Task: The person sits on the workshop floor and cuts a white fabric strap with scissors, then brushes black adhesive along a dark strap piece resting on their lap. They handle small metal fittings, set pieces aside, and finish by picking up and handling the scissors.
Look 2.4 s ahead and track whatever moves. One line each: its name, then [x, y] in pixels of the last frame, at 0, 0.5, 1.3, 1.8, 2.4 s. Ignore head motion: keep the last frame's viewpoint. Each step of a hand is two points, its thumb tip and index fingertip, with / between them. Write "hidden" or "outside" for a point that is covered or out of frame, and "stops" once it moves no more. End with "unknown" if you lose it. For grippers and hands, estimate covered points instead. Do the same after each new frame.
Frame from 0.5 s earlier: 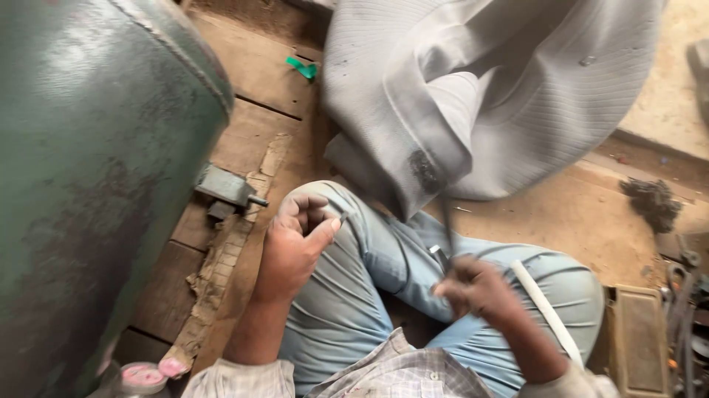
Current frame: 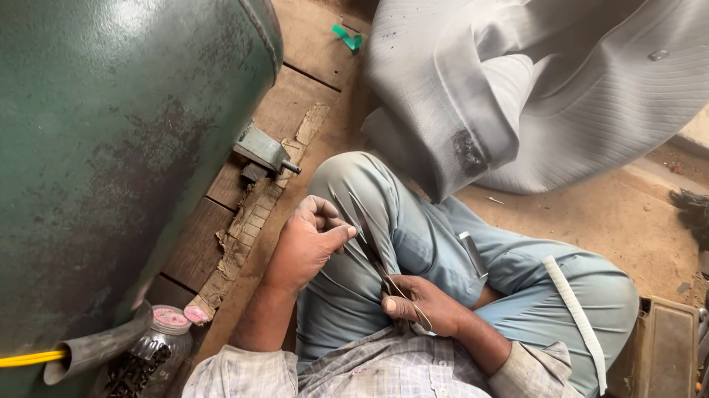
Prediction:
large metal scissors: [378, 265] [377, 267] [374, 263] [370, 263] [391, 259]
left hand: [352, 227]/[338, 216] [351, 232]/[337, 217] [347, 233]/[336, 216] [293, 206]/[278, 190] [390, 223]/[378, 202]
right hand: [387, 304]/[391, 308] [381, 302]/[391, 307] [377, 301]/[394, 310] [388, 297]/[405, 260] [413, 243]/[412, 230]

